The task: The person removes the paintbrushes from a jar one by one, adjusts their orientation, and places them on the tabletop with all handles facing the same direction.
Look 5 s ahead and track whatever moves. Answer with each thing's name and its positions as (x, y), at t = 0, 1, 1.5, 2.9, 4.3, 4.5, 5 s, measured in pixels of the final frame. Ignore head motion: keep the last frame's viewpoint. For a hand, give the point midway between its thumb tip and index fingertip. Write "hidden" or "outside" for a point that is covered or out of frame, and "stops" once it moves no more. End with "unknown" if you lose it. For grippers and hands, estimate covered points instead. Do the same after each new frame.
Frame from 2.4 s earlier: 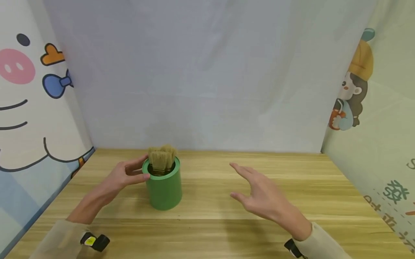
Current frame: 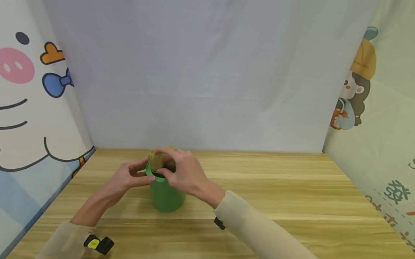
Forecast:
medium yellow-handled paintbrush: (160, 165) (164, 166) (169, 161) (217, 163) (214, 188) (212, 190) (212, 194)
right hand: (157, 160) (165, 158) (169, 149) (217, 139) (214, 165) (213, 167) (211, 171)

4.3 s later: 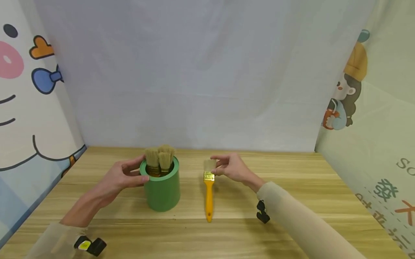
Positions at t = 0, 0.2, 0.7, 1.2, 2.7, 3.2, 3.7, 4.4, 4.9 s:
medium yellow-handled paintbrush: (209, 187) (207, 189) (206, 193) (203, 192) stops
right hand: (209, 164) (208, 166) (206, 171) (203, 170) (202, 171) (203, 170) (207, 164) (201, 160) (186, 167)

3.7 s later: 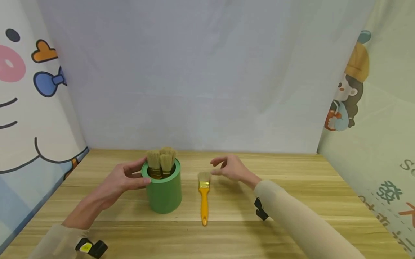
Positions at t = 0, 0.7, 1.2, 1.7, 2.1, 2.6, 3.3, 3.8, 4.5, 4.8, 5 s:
right hand: (208, 166) (202, 162) (187, 169) (174, 166) (169, 164) (165, 162) (164, 163) (163, 161) (166, 156) (167, 152) (168, 148)

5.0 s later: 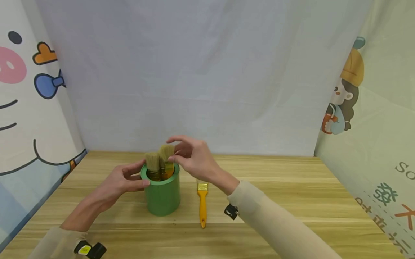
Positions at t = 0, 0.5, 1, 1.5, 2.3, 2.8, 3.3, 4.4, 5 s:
narrow yellow-handled paintbrush: (169, 163) (171, 156) (176, 145) (190, 143) (210, 170) (220, 179) (224, 186) (221, 199) (220, 200)
right hand: (167, 150) (171, 139) (180, 123) (192, 122) (208, 146) (217, 155) (220, 162) (217, 174) (215, 175)

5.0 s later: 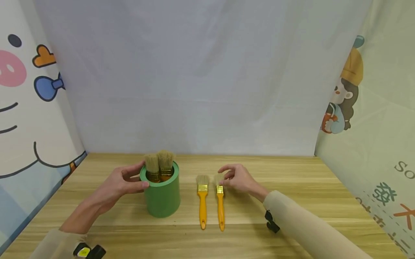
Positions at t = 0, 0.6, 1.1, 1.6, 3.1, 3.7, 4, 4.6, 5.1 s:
right hand: (215, 176) (214, 177) (213, 177) (214, 177) (213, 173) (202, 175) (195, 174) (182, 166) (173, 163)

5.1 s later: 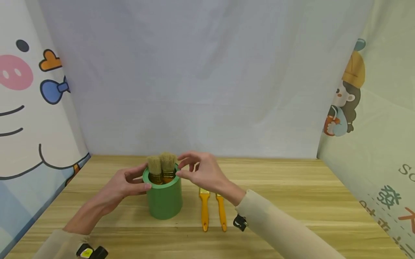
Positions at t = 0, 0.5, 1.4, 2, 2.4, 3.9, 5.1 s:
wide yellow-handled paintbrush: (169, 168) (169, 168) (168, 169) (168, 169) (168, 168) (172, 161) (176, 144)
right hand: (176, 165) (173, 160) (166, 160) (167, 160) (169, 158) (173, 143) (178, 124)

